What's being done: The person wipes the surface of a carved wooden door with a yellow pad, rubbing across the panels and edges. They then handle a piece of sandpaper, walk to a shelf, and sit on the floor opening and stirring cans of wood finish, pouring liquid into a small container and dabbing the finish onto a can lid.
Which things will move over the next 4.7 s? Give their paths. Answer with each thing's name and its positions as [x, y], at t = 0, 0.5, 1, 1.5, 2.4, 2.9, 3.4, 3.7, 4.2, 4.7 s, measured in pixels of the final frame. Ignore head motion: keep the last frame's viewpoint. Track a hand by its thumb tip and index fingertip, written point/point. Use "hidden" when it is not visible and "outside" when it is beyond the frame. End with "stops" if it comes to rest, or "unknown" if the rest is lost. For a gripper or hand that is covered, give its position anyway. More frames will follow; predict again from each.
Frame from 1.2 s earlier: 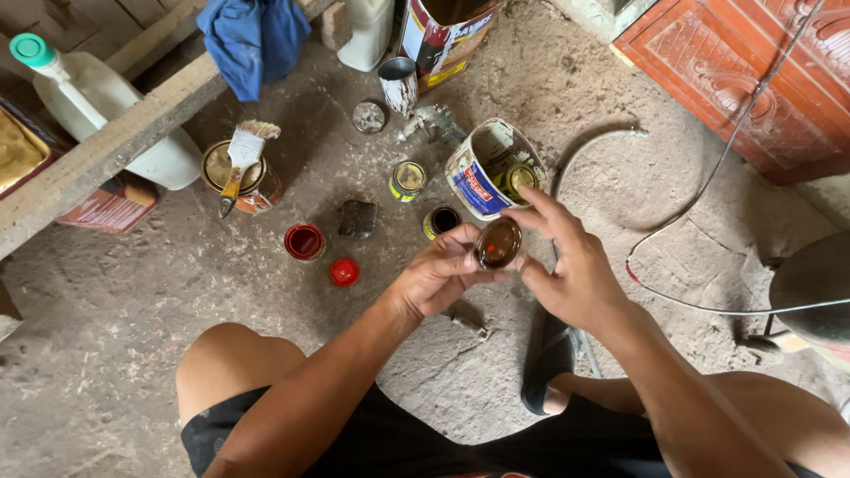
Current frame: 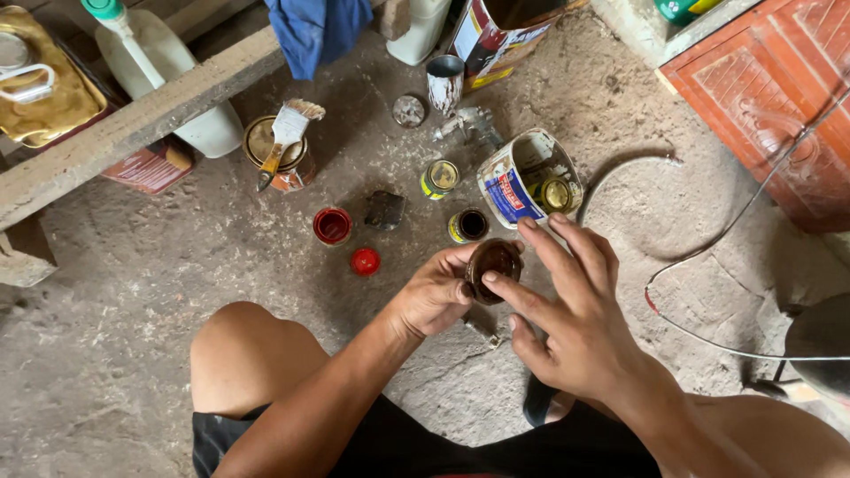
left hand: [465, 295]/[510, 248] [461, 290]/[507, 247] [461, 288]/[507, 253] [467, 286]/[511, 252] [462, 275]/[512, 262] [461, 272]/[510, 262] stops
right hand: [517, 317]/[494, 276] [519, 315]/[491, 280] [524, 303]/[499, 268] [533, 300]/[508, 268] [531, 302]/[502, 275] [535, 296]/[504, 264] [541, 290]/[518, 262] [560, 309]/[533, 265] [518, 299]/[488, 264] [525, 296]/[492, 272]

